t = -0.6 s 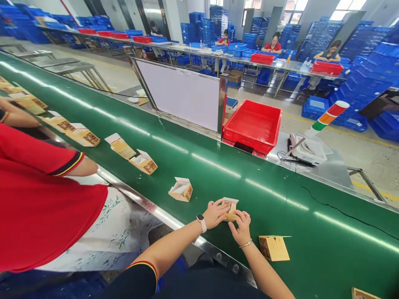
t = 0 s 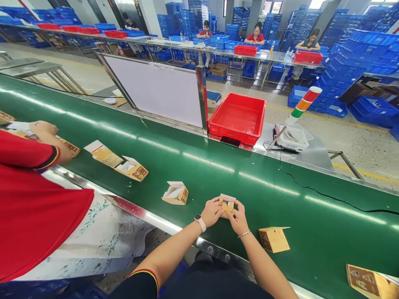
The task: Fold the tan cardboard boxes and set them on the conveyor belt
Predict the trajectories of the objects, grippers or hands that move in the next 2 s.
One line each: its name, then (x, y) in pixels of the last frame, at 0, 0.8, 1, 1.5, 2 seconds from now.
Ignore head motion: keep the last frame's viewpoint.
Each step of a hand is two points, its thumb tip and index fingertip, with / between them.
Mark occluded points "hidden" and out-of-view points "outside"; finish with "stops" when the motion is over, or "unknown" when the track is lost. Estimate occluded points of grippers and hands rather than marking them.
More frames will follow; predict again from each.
tan cardboard box: (176, 194) (176, 194) (187, 196) (204, 201) (217, 205)
left hand: (225, 211)/(226, 211) (189, 215)/(184, 202) (196, 209)/(200, 200) (207, 203)/(202, 200) (168, 191)/(164, 189)
right hand: (227, 212)/(227, 213) (200, 217)/(203, 202) (197, 210)/(198, 200) (212, 204)/(218, 202) (198, 214)/(202, 206)

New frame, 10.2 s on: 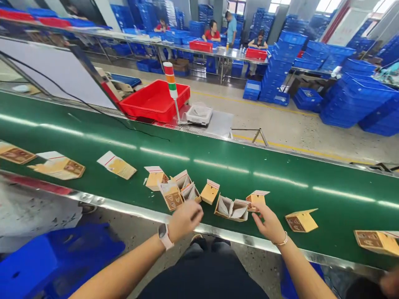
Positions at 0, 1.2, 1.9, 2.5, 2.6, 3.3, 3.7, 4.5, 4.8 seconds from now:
tan cardboard box: (239, 211) (249, 238) (262, 237) (296, 235) (312, 232) (344, 244) stops
tan cardboard box: (224, 207) (224, 207) (224, 207) (224, 207) (224, 207) (255, 227) (268, 230) (283, 236) (296, 238)
left hand: (200, 211)/(200, 211) (248, 234)/(242, 228) (265, 251)/(258, 226) (258, 248)/(258, 241) (246, 238)/(241, 230) (251, 238)/(257, 229) (268, 231)/(268, 231) (275, 239)/(276, 227) (288, 247)/(282, 236)
right hand: (250, 214)/(243, 206) (249, 235)/(254, 230) (258, 231)/(256, 229) (290, 240)/(302, 231) (301, 236)/(316, 231) (263, 246)/(262, 230) (274, 230)/(273, 229) (273, 240)/(274, 237) (282, 234)/(281, 235)

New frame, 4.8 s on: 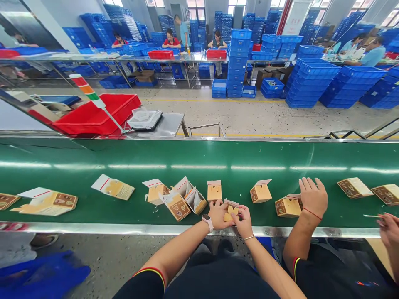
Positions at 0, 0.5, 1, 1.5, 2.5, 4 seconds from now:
tan cardboard box: (231, 211) (240, 216) (266, 198) (283, 196) stops
tan cardboard box: (196, 201) (196, 201) (196, 201) (220, 204) (249, 216) (300, 215)
tan cardboard box: (176, 205) (176, 205) (176, 205) (176, 205) (176, 205) (237, 214)
left hand: (236, 223)/(233, 215) (237, 210)/(237, 207) (216, 226)/(211, 220) (222, 218)/(225, 210) (240, 217)/(238, 211) (236, 233)/(239, 222)
right hand: (231, 212)/(233, 214) (328, 191)/(319, 195) (249, 204)/(252, 198) (230, 219)/(225, 209) (250, 216)/(254, 216) (237, 226)/(236, 216)

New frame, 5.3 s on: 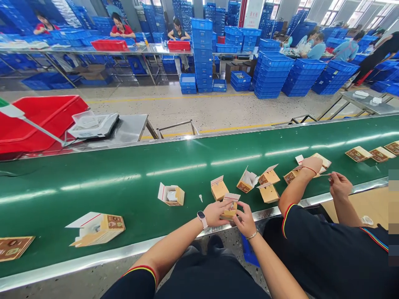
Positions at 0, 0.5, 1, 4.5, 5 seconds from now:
tan cardboard box: (229, 208) (236, 206) (241, 206) (293, 193) (293, 193)
left hand: (228, 225)/(234, 208) (232, 209)/(230, 204) (239, 204)/(233, 201) (246, 228)/(249, 221) (235, 200)/(231, 183)
right hand: (233, 215)/(230, 212) (237, 209)/(243, 213) (240, 203)/(245, 206) unknown

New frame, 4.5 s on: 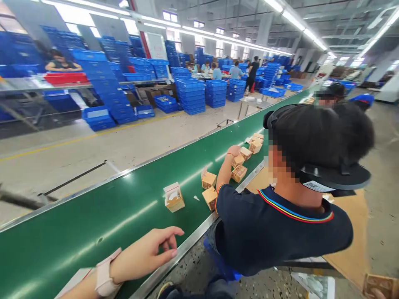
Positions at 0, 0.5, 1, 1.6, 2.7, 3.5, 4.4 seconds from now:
tan cardboard box: (174, 198) (174, 198) (184, 207) (185, 209) (171, 193) (148, 184) (148, 184)
tan cardboard box: (120, 246) (120, 246) (120, 246) (120, 246) (119, 235) (152, 221) (180, 205)
tan cardboard box: outside outside outside outside outside outside (97, 258)
left hand: (175, 251)/(183, 239) (177, 223)/(168, 207) (196, 222)/(186, 203) (197, 216)/(197, 211) (157, 241)/(149, 224) (161, 222)/(152, 218) (133, 261)/(135, 262)

